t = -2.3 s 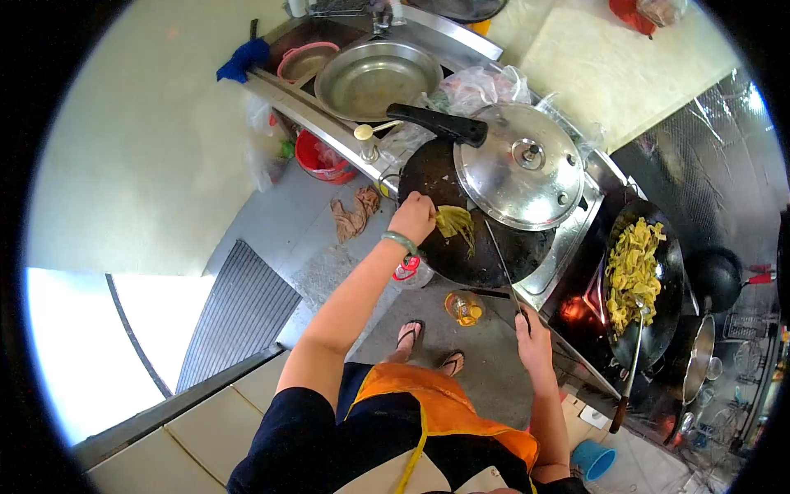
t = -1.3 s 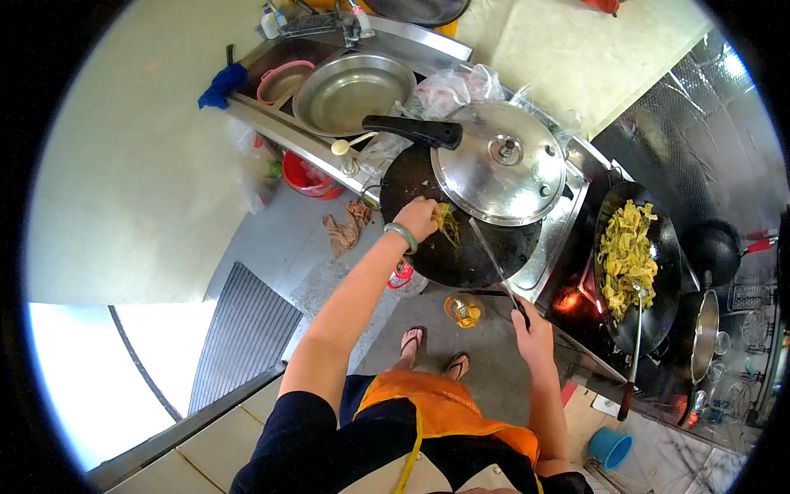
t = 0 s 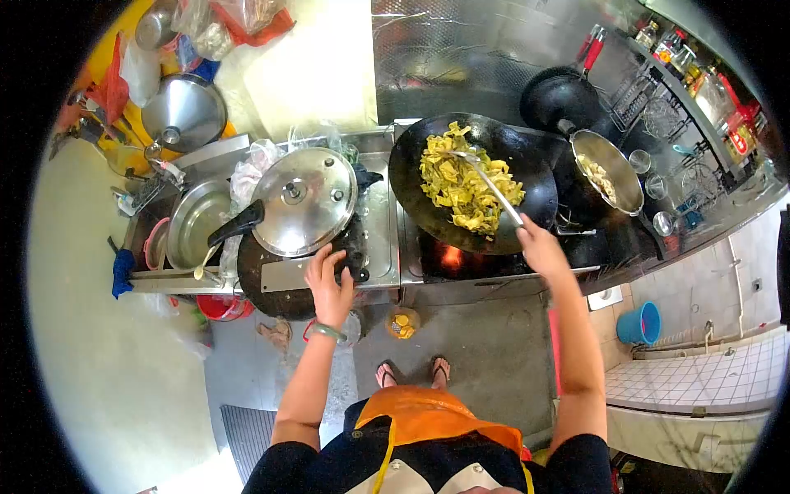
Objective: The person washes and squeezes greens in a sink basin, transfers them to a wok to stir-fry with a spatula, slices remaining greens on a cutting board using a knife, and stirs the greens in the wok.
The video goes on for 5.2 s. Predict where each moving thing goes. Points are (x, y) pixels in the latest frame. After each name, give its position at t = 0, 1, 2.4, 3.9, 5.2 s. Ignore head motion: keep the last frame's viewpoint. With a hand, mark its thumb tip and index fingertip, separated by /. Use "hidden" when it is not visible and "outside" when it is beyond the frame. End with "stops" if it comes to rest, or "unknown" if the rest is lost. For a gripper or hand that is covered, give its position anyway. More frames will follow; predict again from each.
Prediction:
metal spatula with wooden handle: (497, 194) (535, 229) (550, 217) (532, 182) (543, 158)
left hand: (345, 271)/(342, 254) (416, 335)/(421, 325) (452, 339)/(448, 323) (339, 420)/(337, 416) (345, 423)/(342, 418)
right hand: (523, 232)/(524, 214) (577, 263)/(588, 262) (594, 242)/(584, 225) (599, 184)/(588, 171) (594, 166)/(598, 157)

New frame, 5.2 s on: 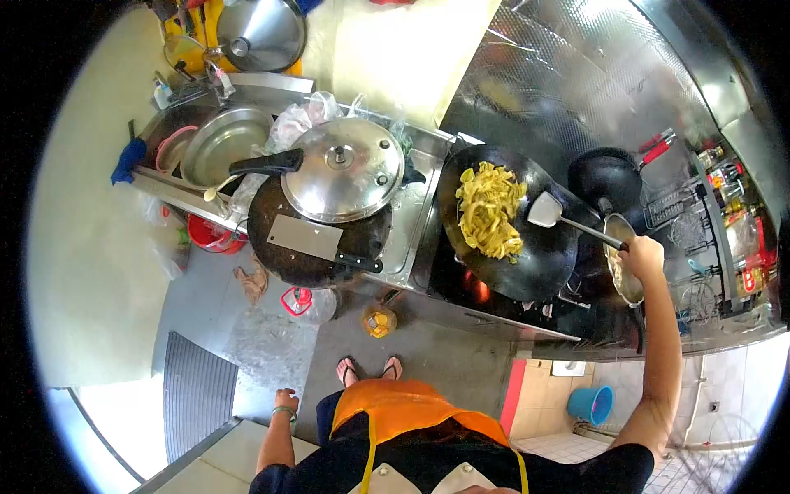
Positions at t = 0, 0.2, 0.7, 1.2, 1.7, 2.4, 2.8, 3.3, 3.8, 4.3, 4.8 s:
metal spatula with wooden handle: (585, 230) (563, 208) (589, 276) (542, 241) (523, 272) (563, 289) (557, 288) (546, 287) (537, 255) (555, 285) (546, 268)
pile of chopped yellow-green greens: (490, 210) (489, 211) (484, 220) (484, 211) (486, 218) (508, 222) (504, 215) (509, 226) (510, 229) (520, 234) (516, 233)
left hand: (295, 398)/(293, 393) (295, 405)/(293, 400) (298, 393)/(296, 386) (292, 394)/(291, 389) (295, 377)/(293, 372) (290, 384)/(289, 379) (298, 371)/(298, 366) (297, 382)/(297, 378) (312, 377)/(311, 371) (307, 383)/(306, 378) (319, 368)/(318, 364)
right hand: (623, 254)/(630, 248) (599, 233)/(601, 224) (633, 285)/(638, 281) (565, 280)/(574, 278) (546, 331)/(554, 310) (581, 342)/(588, 318) (582, 332)/(585, 313) (562, 338)/(569, 316) (544, 302)/(550, 289) (575, 335)/(580, 312) (562, 316)/(566, 296)

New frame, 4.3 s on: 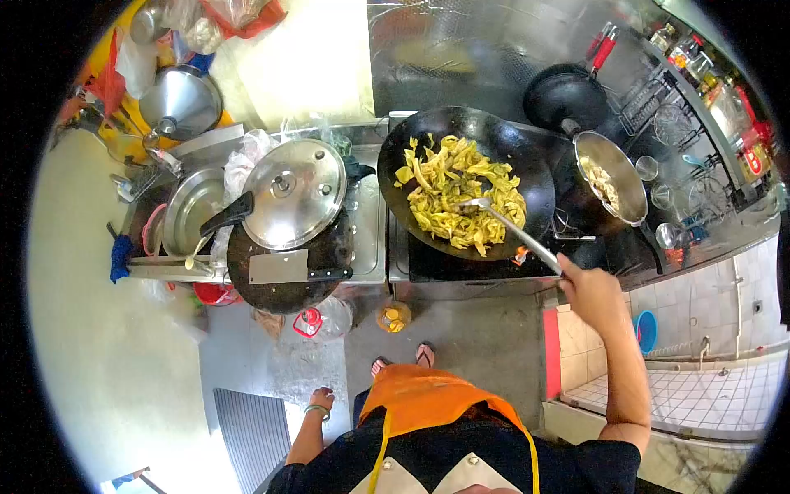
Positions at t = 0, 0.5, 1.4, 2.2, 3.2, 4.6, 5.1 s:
metal spatula with wooden handle: (520, 233) (511, 217) (513, 221) (513, 221) (509, 212) (537, 183) (511, 180)
left hand: (334, 397)/(333, 393) (340, 380)/(340, 376) (336, 403)/(335, 400) (333, 405)/(332, 403) (336, 413)/(335, 411) (336, 405)/(336, 404) (340, 394)/(339, 392)
right hand: (561, 282)/(559, 255) (545, 263)/(544, 240) (554, 270)/(551, 245) (557, 260)/(551, 237) (551, 238)/(544, 223) (591, 206)/(594, 205) (563, 162)/(563, 155)

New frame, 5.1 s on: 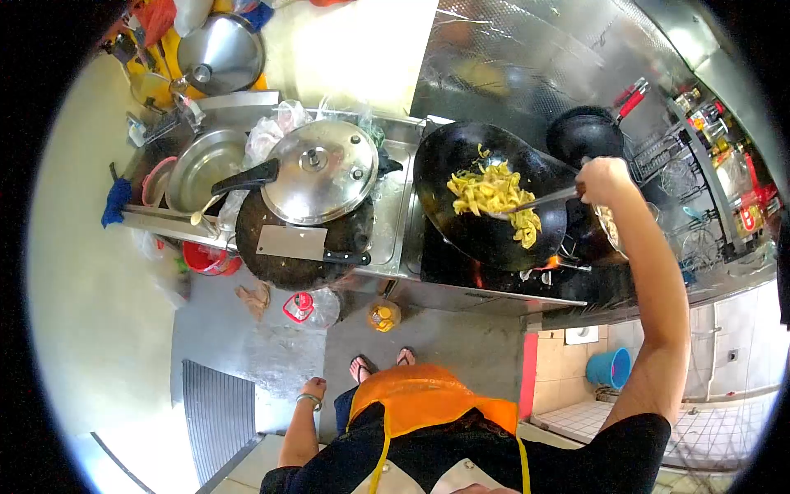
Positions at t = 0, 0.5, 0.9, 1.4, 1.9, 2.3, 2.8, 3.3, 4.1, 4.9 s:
metal spatula with wooden handle: (543, 200) (563, 230) (553, 186) (511, 231) (560, 217) (539, 215) (525, 238) (510, 192) (551, 217) (544, 233)
pile of chopped yellow-green greens: (494, 198) (493, 194) (480, 187) (473, 186) (488, 180) (477, 187) (479, 187) (477, 192) (491, 202) (489, 200)
left hand: (325, 384)/(323, 382) (318, 396)/(318, 394) (321, 385)/(320, 383) (321, 395)/(321, 397) (321, 389)/(320, 387) (322, 378)/(321, 378) (313, 386)/(313, 383) (304, 389)/(304, 387) (308, 386)/(306, 384) (309, 394)/(308, 392)
right hand: (591, 194)/(592, 188) (597, 246)/(595, 241) (601, 211)/(607, 206) (526, 256)/(535, 266) (583, 266)/(587, 259) (568, 248)/(573, 243) (560, 276)/(556, 292) (554, 225)/(545, 227) (605, 254)/(593, 259) (606, 263)/(595, 275)

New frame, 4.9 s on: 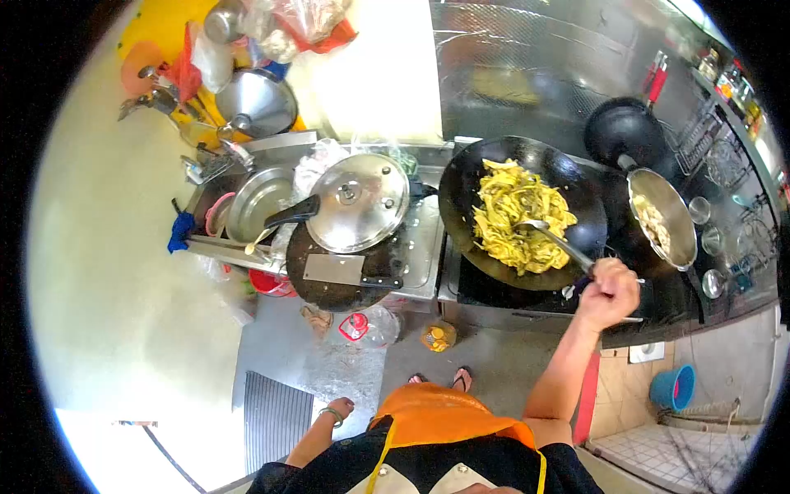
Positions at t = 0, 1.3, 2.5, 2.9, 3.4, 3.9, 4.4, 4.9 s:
metal spatula with wooden handle: (565, 247) (563, 272) (509, 286) stops
left hand: (352, 406)/(352, 404) (350, 403)/(350, 401) (361, 391)/(360, 389) (408, 421)/(406, 419) (421, 438)/(417, 436) (422, 439)/(419, 437) (425, 444)/(421, 444) (423, 446)/(420, 444)
right hand: (622, 277)/(611, 292) (621, 316)/(602, 328) (527, 360)/(531, 349) (596, 308)/(598, 291) (594, 302)/(596, 292) stops

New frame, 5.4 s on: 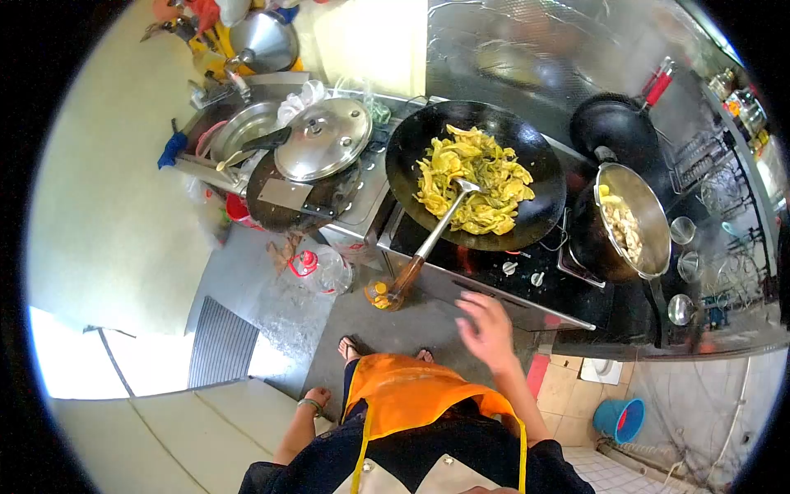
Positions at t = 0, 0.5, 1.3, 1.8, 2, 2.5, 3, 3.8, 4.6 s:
metal spatula with wooden handle: (433, 238) (455, 224) (458, 192) (464, 215) (465, 176) (538, 162) (496, 133) (566, 185) (492, 142)
pile of chopped yellow-green greens: (473, 180) (465, 174) (470, 180) (459, 168) (470, 175) (477, 183) (464, 188) (472, 179) (467, 189)
left hand: (330, 393)/(328, 393) (311, 358)/(311, 357) (282, 332)/(283, 331) (294, 328)/(297, 329) (293, 331)/(294, 334) (295, 342)/(296, 341) (294, 348)/(295, 349) (290, 332)/(292, 333) (293, 333)/(294, 335)
right hand: (463, 320)/(463, 304) (379, 272)/(407, 276) (393, 200)/(403, 210) (420, 222)/(446, 242) (462, 173)/(467, 193) (609, 129)/(587, 144) (525, 83)/(531, 107) (631, 136)/(617, 147) (525, 106)/(529, 128)

